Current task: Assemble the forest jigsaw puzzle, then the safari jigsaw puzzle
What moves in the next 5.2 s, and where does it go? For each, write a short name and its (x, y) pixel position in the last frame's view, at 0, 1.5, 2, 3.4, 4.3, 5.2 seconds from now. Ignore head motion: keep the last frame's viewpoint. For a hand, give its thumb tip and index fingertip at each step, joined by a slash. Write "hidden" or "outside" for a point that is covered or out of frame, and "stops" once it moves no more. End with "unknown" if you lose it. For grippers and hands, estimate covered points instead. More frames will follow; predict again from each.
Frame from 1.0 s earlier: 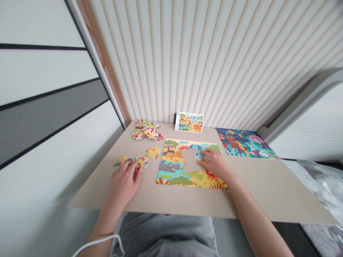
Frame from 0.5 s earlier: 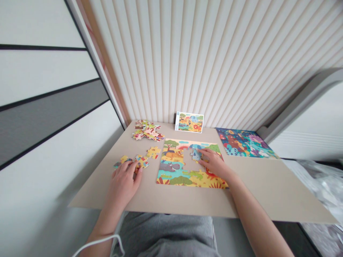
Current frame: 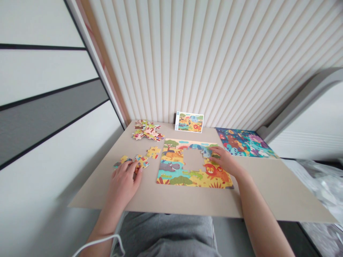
blue elephant body puzzle piece: (207, 153) (198, 156) (197, 154) (195, 157) (152, 163) (152, 162)
blue elephant head puzzle piece: (141, 161) (141, 161) (141, 161) (138, 163) (133, 162) (199, 154)
left hand: (140, 169)/(139, 163) (140, 169)/(139, 163) (140, 169)/(139, 163) (138, 169)/(138, 161) (130, 166)/(132, 158) (171, 181)/(177, 175)
right hand: (210, 157)/(207, 148) (203, 160)/(199, 152) (201, 160)/(198, 152) (198, 162)/(196, 152) (155, 166)/(152, 158) (204, 156)/(204, 150)

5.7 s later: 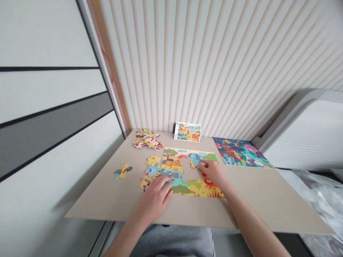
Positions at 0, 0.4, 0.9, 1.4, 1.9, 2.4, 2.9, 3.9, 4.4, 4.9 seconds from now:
blue elephant body puzzle piece: (152, 170) (152, 170) (152, 170) (153, 171) (155, 172) (174, 181) (182, 182) (203, 165) (205, 162) (203, 162)
left hand: (170, 191)/(175, 186) (171, 191)/(175, 187) (170, 191)/(175, 188) (161, 181)/(162, 174) (158, 176)/(154, 166) (174, 191)/(173, 176) (169, 189)/(173, 178) (170, 190)/(173, 179) (170, 191)/(174, 182) (170, 190)/(174, 182)
right hand: (200, 165)/(199, 163) (196, 166)/(196, 161) (196, 165)/(197, 159) (204, 162)/(202, 162) (201, 166)/(198, 167) (179, 183)/(183, 191) (199, 170)/(197, 170) (208, 163)/(206, 161) (210, 160)/(209, 160) (206, 166)/(203, 163)

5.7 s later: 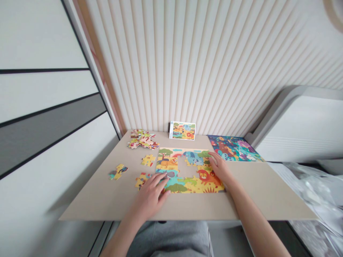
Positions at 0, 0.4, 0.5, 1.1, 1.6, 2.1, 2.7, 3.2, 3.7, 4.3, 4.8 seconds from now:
yellow puzzle piece with dark blue patch and teal tip: (118, 172) (118, 172) (118, 172) (118, 172) (118, 172) (124, 172) (175, 173) (188, 170) (181, 170) stops
left hand: (166, 190)/(170, 180) (168, 191)/(171, 180) (168, 191)/(172, 181) (168, 192)/(174, 190) (119, 177)/(115, 167) (122, 175)/(120, 167) (172, 178)/(171, 167) (167, 184)/(172, 178) (174, 188)/(178, 181) (175, 189)/(183, 181) (170, 183)/(173, 174)
right hand: (209, 159)/(206, 154) (203, 167)/(203, 157) (203, 167)/(202, 157) (204, 167)/(201, 159) (204, 167)/(202, 159) (204, 167)/(202, 159) (193, 169)/(188, 164) (192, 165)/(187, 164) (184, 165)/(181, 165) (183, 173)/(183, 174) (185, 174)/(180, 173)

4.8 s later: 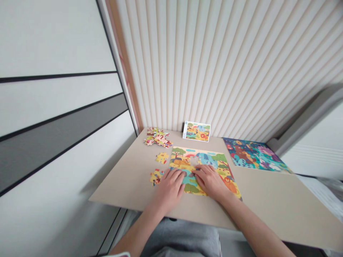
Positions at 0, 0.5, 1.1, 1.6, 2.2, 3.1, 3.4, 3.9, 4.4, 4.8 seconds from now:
yellow puzzle piece with red and brown marks: (156, 176) (156, 176) (189, 175) (211, 167) (206, 169) (195, 161) stops
left hand: (182, 183)/(186, 173) (154, 180)/(157, 165) (186, 183)/(187, 168) (188, 188)/(191, 179) (188, 188)/(191, 181) (188, 189)/(190, 181) (188, 189)/(191, 181) (181, 179)/(184, 171) (162, 164)/(162, 155) (161, 164)/(163, 154)
right hand: (198, 175)/(193, 173) (206, 169)/(201, 167) (196, 180)/(195, 183) (215, 164)/(213, 163) (210, 167)/(209, 166) (198, 158)/(197, 157) (198, 164)/(191, 163) (220, 161)/(216, 155) (225, 165)/(220, 160) (223, 166)/(219, 160)

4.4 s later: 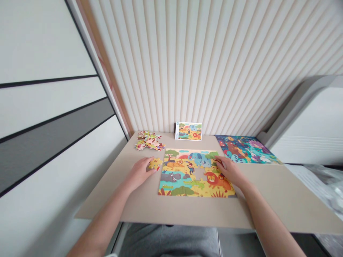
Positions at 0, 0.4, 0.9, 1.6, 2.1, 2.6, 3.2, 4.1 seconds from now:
mostly yellow puzzle piece: (155, 163) (155, 165) (180, 170) (200, 173) (199, 172) (199, 172) (202, 175) (202, 175)
left hand: (154, 169)/(155, 159) (154, 169)/(155, 158) (179, 180)/(178, 165) (184, 167)/(186, 166) (187, 177)/(199, 178) (192, 181)/(199, 181) (184, 183)/(190, 170) (184, 178)/(188, 164)
right hand: (218, 164)/(214, 158) (217, 165)/(213, 158) (216, 165)/(212, 157) (207, 178)/(203, 173) (207, 180)/(201, 177) (206, 182)/(202, 179) (215, 186)/(211, 172) (203, 179)/(202, 166)

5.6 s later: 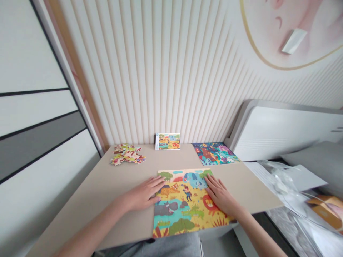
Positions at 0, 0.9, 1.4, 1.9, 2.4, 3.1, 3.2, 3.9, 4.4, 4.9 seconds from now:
safari jigsaw puzzle: (189, 198) (212, 190) (229, 188) (232, 186) (239, 185) stops
left hand: (159, 198)/(167, 183) (182, 191)/(185, 178) stops
right hand: (208, 189)/(204, 177) (215, 191)/(213, 178) (231, 188)/(228, 175) (221, 191)/(219, 177) (226, 190)/(223, 176) unknown

